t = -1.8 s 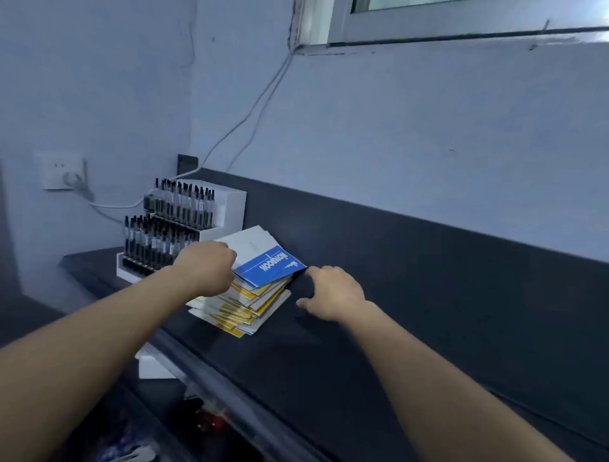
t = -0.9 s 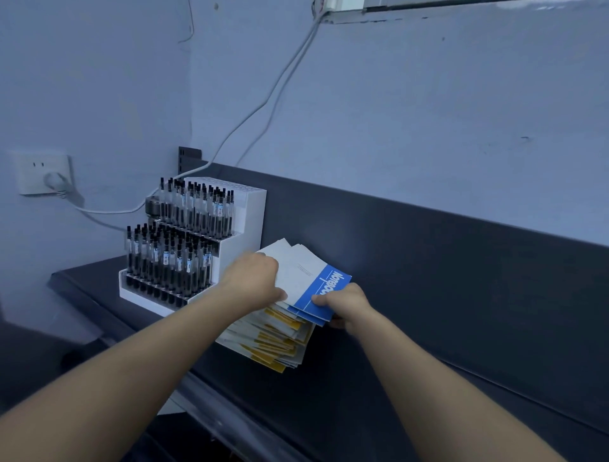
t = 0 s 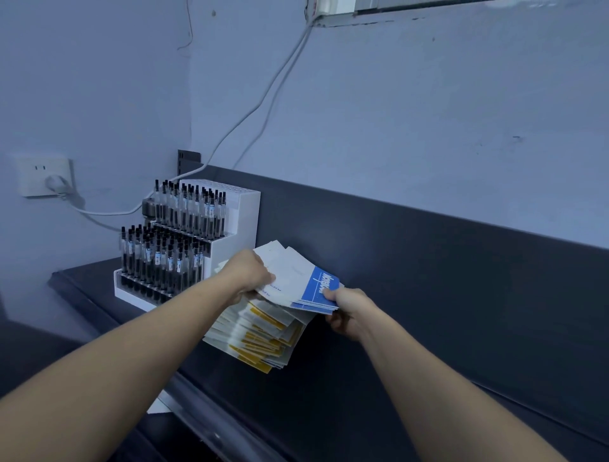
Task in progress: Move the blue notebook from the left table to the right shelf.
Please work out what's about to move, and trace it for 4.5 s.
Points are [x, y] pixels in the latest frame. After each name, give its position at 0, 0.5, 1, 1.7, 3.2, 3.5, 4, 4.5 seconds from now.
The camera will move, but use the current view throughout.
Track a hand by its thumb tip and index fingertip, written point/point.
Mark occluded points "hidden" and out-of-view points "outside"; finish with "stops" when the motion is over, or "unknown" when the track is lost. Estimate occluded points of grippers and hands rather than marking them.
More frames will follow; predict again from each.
blue and white notebooks: [293, 279] [293, 277] [320, 295] [445, 365] hidden hidden hidden hidden
left hand: [270, 279]/[265, 277] [263, 253]/[255, 269] [283, 263]/[283, 284] [380, 319]/[379, 323] unknown
right hand: [323, 296]/[324, 299] [316, 284]/[316, 291] [344, 301]/[339, 289] [487, 361]/[470, 336] unknown

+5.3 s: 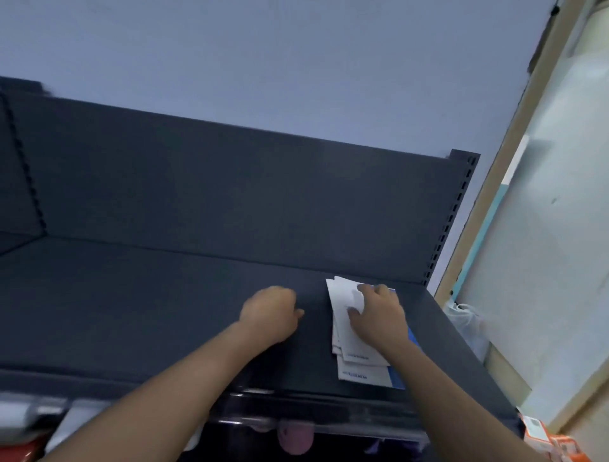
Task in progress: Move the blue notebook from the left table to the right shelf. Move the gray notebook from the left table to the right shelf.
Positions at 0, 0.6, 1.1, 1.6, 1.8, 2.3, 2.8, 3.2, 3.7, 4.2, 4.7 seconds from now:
left hand: [301, 305]/[287, 304] [8, 289]/outside outside outside outside outside outside outside outside outside outside
right hand: [353, 304]/[360, 285] [104, 288]/[112, 251] outside outside outside outside outside outside outside outside outside

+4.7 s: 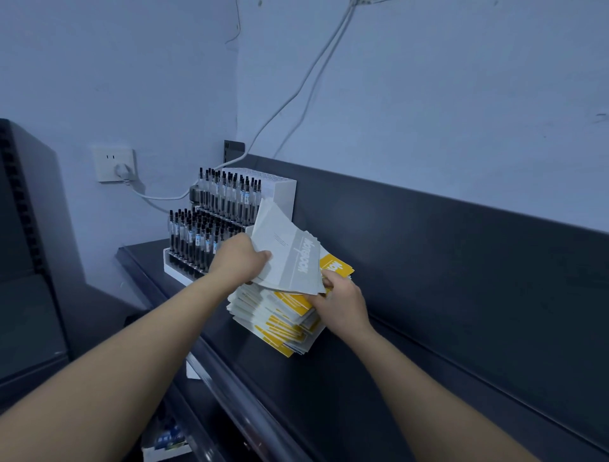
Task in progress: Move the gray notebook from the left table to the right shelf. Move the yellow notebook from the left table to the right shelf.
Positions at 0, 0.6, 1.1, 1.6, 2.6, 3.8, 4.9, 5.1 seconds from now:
gray and white notebooks: [285, 252] [331, 262] [399, 342] outside hidden hidden hidden hidden
left hand: [268, 249]/[255, 253] [296, 259]/[288, 253] [328, 318]/[345, 314] outside unknown
right hand: [304, 287]/[308, 281] [350, 301]/[355, 279] [428, 388]/[433, 339] outside unknown

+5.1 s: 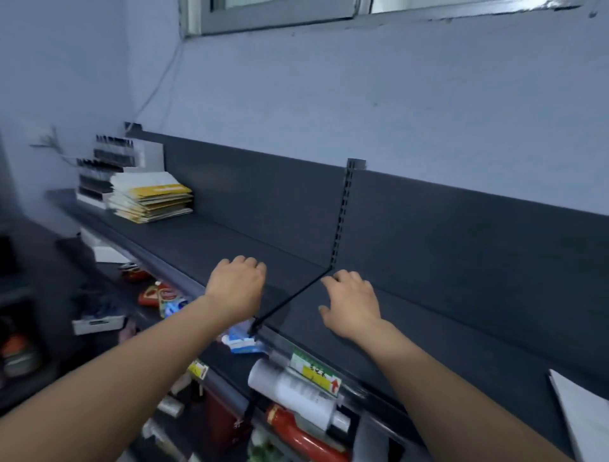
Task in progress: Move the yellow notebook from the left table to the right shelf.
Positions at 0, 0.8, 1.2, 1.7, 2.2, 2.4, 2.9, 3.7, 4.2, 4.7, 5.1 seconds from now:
left hand: [262, 284]/[261, 269] [100, 234]/[107, 227] [93, 214]/[97, 210] [108, 191]/[105, 186] [123, 176]/[119, 171] [122, 170]/[115, 168] [121, 173]/[116, 176] [121, 173]/[120, 175] [117, 175]/[118, 176] [121, 178]/[126, 179] [126, 189]/[134, 189]
right hand: [318, 300]/[322, 276] [152, 249]/[165, 233] [135, 225]/[146, 213] [129, 202]/[143, 197] [119, 195]/[141, 192] [123, 194]/[134, 183] [133, 183]/[144, 185] [147, 174]/[146, 183] [149, 186]/[151, 178] [156, 189]/[166, 180] [160, 201]/[176, 191]

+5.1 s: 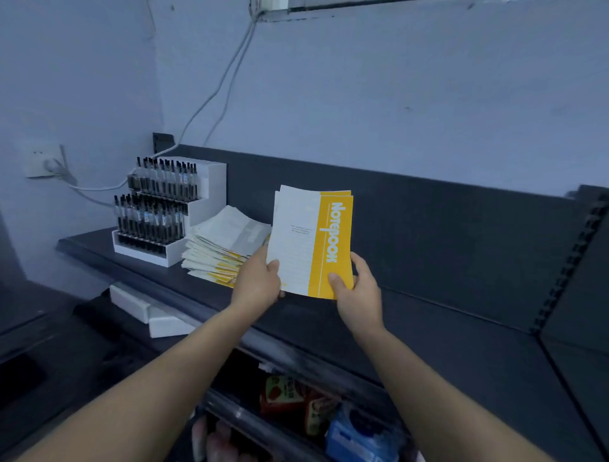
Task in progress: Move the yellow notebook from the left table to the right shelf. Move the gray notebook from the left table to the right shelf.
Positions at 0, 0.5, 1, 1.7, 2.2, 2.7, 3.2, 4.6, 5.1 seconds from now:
yellow and white notebooks: [311, 242] [416, 289] [597, 365] outside outside outside outside stops
left hand: [272, 258]/[282, 256] [392, 319]/[400, 312] outside outside outside outside outside [258, 291]/[244, 277] [225, 244]/[213, 236]
right hand: [332, 273]/[344, 251] [480, 352]/[491, 319] outside outside outside outside outside [294, 299]/[298, 278] [244, 258]/[258, 251]

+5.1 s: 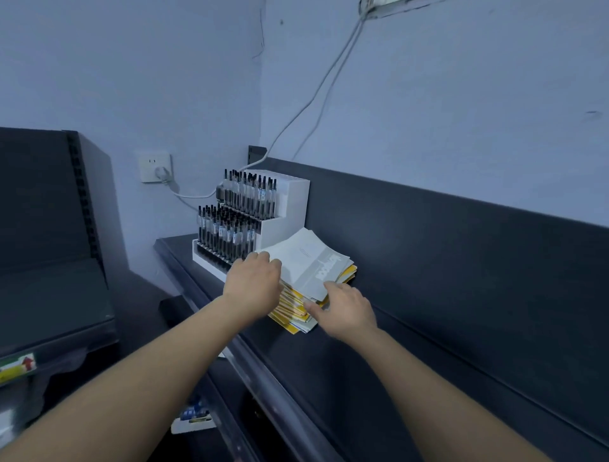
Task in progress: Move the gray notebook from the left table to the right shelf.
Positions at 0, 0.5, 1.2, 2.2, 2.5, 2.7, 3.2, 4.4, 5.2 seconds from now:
gray and white notebooks: [306, 262] [296, 252] [288, 245] [329, 269] [358, 282] [389, 312] outside hidden hidden
left hand: [284, 279]/[274, 266] [278, 247]/[262, 238] [269, 240]/[257, 238] [298, 266]/[299, 266] [322, 287]/[332, 278] [348, 314]/[356, 294] outside/[512, 461] unknown
right hand: [304, 300]/[324, 291] [280, 284]/[301, 272] [288, 270]/[299, 273] [348, 284]/[351, 278] [381, 303]/[390, 287] [419, 339]/[429, 318] outside unknown

